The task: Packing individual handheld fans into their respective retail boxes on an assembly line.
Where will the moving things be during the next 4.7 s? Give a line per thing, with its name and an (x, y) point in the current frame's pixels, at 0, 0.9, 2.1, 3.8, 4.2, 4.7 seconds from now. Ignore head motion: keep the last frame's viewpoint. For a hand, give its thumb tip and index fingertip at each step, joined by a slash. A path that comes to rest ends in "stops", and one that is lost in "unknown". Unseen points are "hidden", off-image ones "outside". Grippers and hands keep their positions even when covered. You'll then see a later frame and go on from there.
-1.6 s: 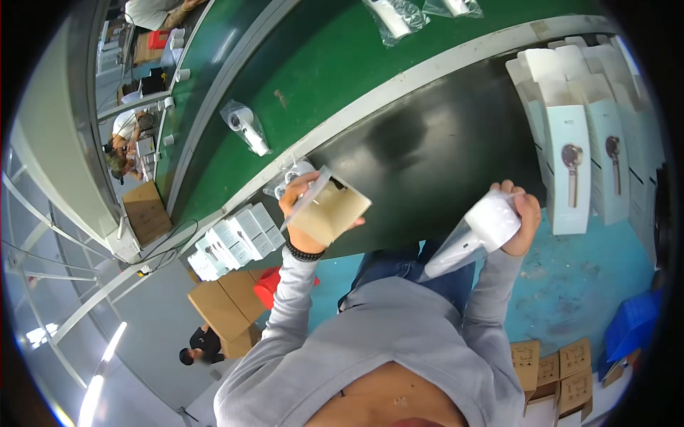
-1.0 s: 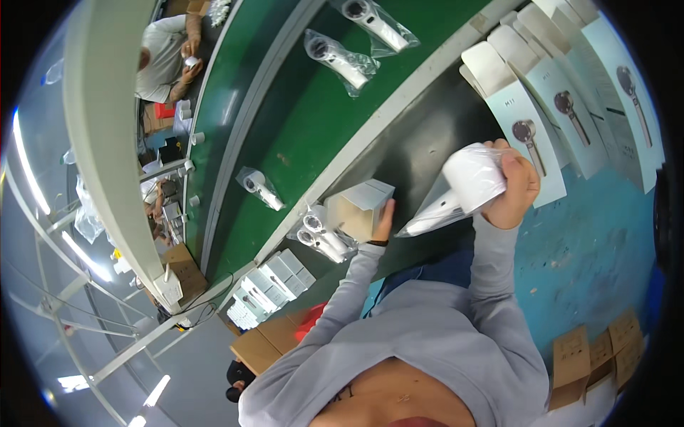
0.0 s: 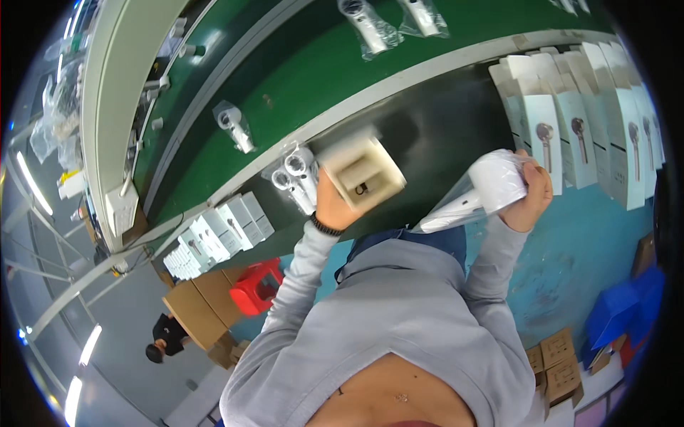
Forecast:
pale blue retail fan box: (361, 173) (333, 228) (348, 196) (316, 251) (344, 241) (367, 244)
bagged white handheld fan: (483, 191) (449, 189) (346, 177) hidden hidden hidden
left hand: (374, 193)/(350, 158) (330, 243)/(322, 209) (362, 216)/(338, 180) (320, 269)/(302, 213) (336, 265)/(331, 203) (348, 268)/(358, 212)
right hand: (528, 165)/(517, 165) (492, 152)/(486, 164) (345, 187)/(339, 167) (320, 233)/(302, 209) (354, 210)/(344, 203) (398, 225)/(391, 221)

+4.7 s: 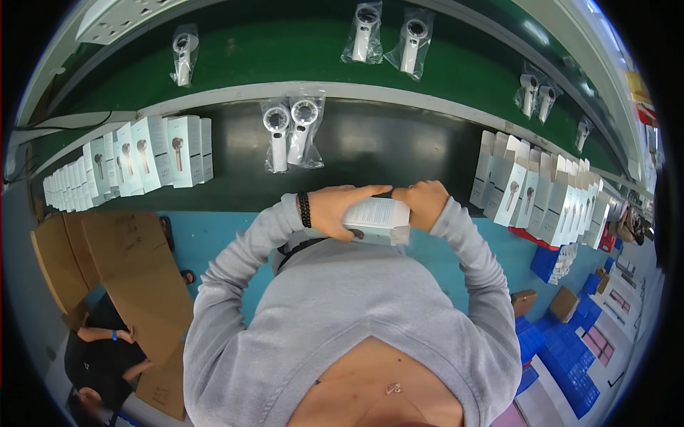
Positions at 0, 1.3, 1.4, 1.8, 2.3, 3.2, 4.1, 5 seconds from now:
pale blue retail fan box: (377, 218) (333, 167) (314, 172) (299, 183) (308, 172) (352, 156) (428, 187) (409, 170)
bagged white handheld fan: hidden hidden (325, 149) (301, 159) (307, 139) (366, 131) (443, 166) (420, 145)
bagged white handheld fan: (364, 32) (364, 32) (364, 32) (364, 32) (364, 32) (364, 32) (364, 32) (250, 147)
left hand: (352, 237)/(388, 185) (326, 203)/(313, 143) (317, 194)/(292, 133) (299, 185)/(297, 153) (230, 97)/(204, 76) (233, 38)/(209, 25) (321, 93)/(297, 60) (259, 154)/(226, 133)
right hand: (409, 209)/(402, 204) (377, 152)/(372, 127) (359, 151)/(360, 121) (314, 163)/(305, 150) (313, 148)/(321, 121) (364, 142)/(376, 125) (442, 176)/(452, 165) (421, 156)/(430, 143)

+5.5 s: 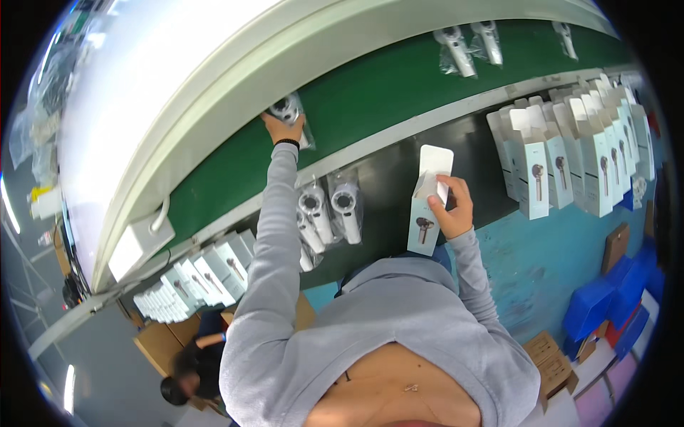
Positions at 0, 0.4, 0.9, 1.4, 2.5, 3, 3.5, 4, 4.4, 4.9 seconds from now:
pale blue retail fan box: (426, 213) (439, 206) (432, 235) (418, 245) (397, 231) (403, 232) (401, 235) (389, 240) (388, 238) (393, 261)
bagged white handheld fan: (432, 187) (444, 182) (434, 227) (429, 240) (466, 251) (411, 224) (400, 219) (387, 223) hidden hidden
bagged white handheld fan: (291, 117) (329, 129) (405, 218) (405, 218) (405, 218) (405, 218) (405, 218) (405, 218) (405, 218) hidden
left hand: (296, 118)/(252, 115) (339, 143)/(297, 129) (399, 238)/(361, 193) (423, 272)/(409, 216) (411, 260)/(385, 212) (408, 248)/(389, 202) (389, 223)/(391, 200) (373, 221)/(377, 204) (377, 229)/(372, 208) (361, 225)/(370, 215)
right hand: (431, 199)/(438, 180) (444, 196)/(452, 177) (431, 245)/(455, 217) (428, 263)/(437, 244) (519, 261)/(510, 248) (412, 224)/(413, 214) (409, 222)/(403, 212) (406, 219)/(399, 216) (393, 242)/(389, 230) (388, 235)/(383, 217)

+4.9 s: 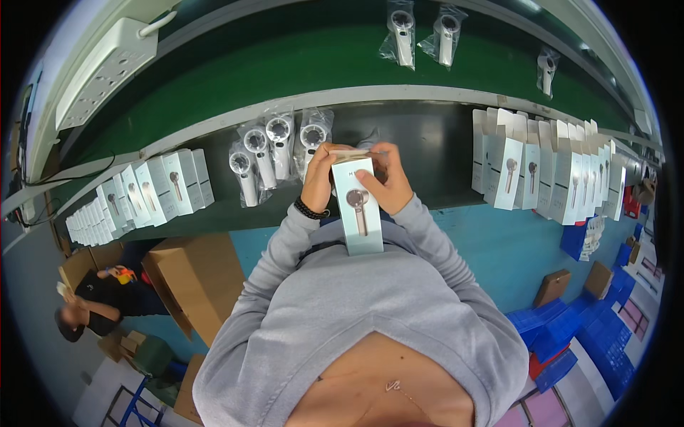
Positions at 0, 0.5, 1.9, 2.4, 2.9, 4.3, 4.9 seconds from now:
pale blue retail fan box: (357, 203) (359, 206) (351, 203) (350, 204) (350, 203) (163, 192) (169, 199)
pale blue retail fan box: (508, 173) (508, 173) (508, 173) (508, 173) (508, 173) (510, 168) (323, 113)
left hand: (333, 155)/(345, 149) (352, 163)/(353, 155) (348, 162)/(350, 156) (342, 163)/(348, 159) (347, 160)/(353, 157) (177, 194)/(153, 184) (327, 162)/(304, 114)
right hand: (359, 174)/(358, 155) (370, 165)/(358, 155) (368, 157)/(361, 155) (370, 165)/(358, 155) (375, 160)/(362, 154) (491, 179)/(516, 169) (323, 195)/(331, 158)

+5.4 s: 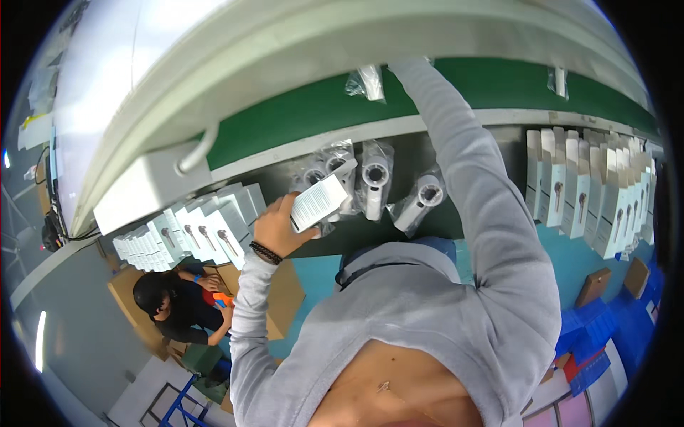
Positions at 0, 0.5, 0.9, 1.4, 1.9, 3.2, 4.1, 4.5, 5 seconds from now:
pale blue retail fan box: (320, 200) (316, 213) (351, 209) (388, 239) (407, 259) (409, 260) (403, 268) (407, 265) (409, 259)
bagged white handheld fan: (370, 82) (371, 87) (492, 203) (455, 252) (441, 267) hidden hidden hidden hidden
left hand: (313, 231)/(296, 192) (315, 250)/(299, 196) (336, 249)/(326, 198) (370, 253)/(361, 214) (385, 262)/(379, 225) (406, 239)/(398, 206) (394, 226)/(392, 216) (402, 225)/(401, 218) (401, 219)/(401, 212)
right hand: (348, 50)/(364, 24) (403, 58)/(402, 59) (513, 152)/(503, 153) (438, 201)/(447, 207) (416, 225)/(422, 222) (406, 207)/(396, 201) (411, 218)/(405, 203) (420, 217)/(414, 206) (423, 214)/(414, 207)

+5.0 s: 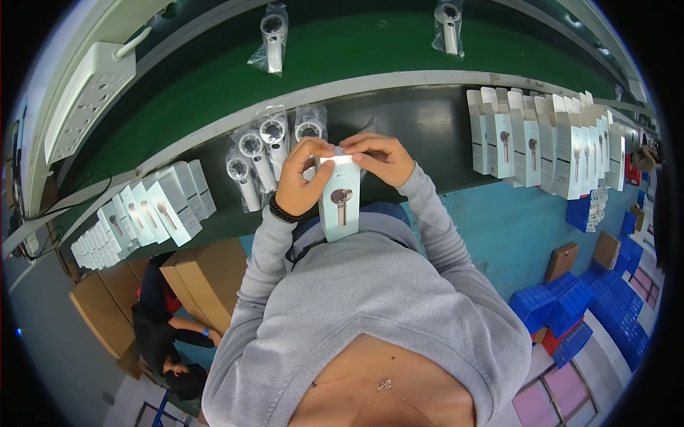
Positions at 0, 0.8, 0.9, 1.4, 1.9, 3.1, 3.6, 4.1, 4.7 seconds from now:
pale blue retail fan box: (340, 197) (220, 198) (205, 211) (196, 230) (121, 238) hidden (108, 227) stops
pale blue retail fan box: (531, 152) hidden hidden hidden hidden (531, 148) (466, 105) (199, 167) (178, 190)
left hand: (331, 163)/(329, 155) (237, 217)/(198, 194) (222, 228)/(188, 207) (204, 241)/(178, 223) (131, 243)/(107, 239) (62, 264)/(28, 231) (271, 163)/(212, 83) (239, 210)/(218, 184) (224, 228)/(197, 195)
right hand: (355, 159)/(345, 153) (243, 192)/(235, 149) (242, 194)/(233, 155) (266, 183)/(260, 163) (274, 174)/(272, 159) (517, 164)/(534, 160) (462, 145)/(485, 141) (237, 87)/(240, 68) (246, 51)/(252, 47)

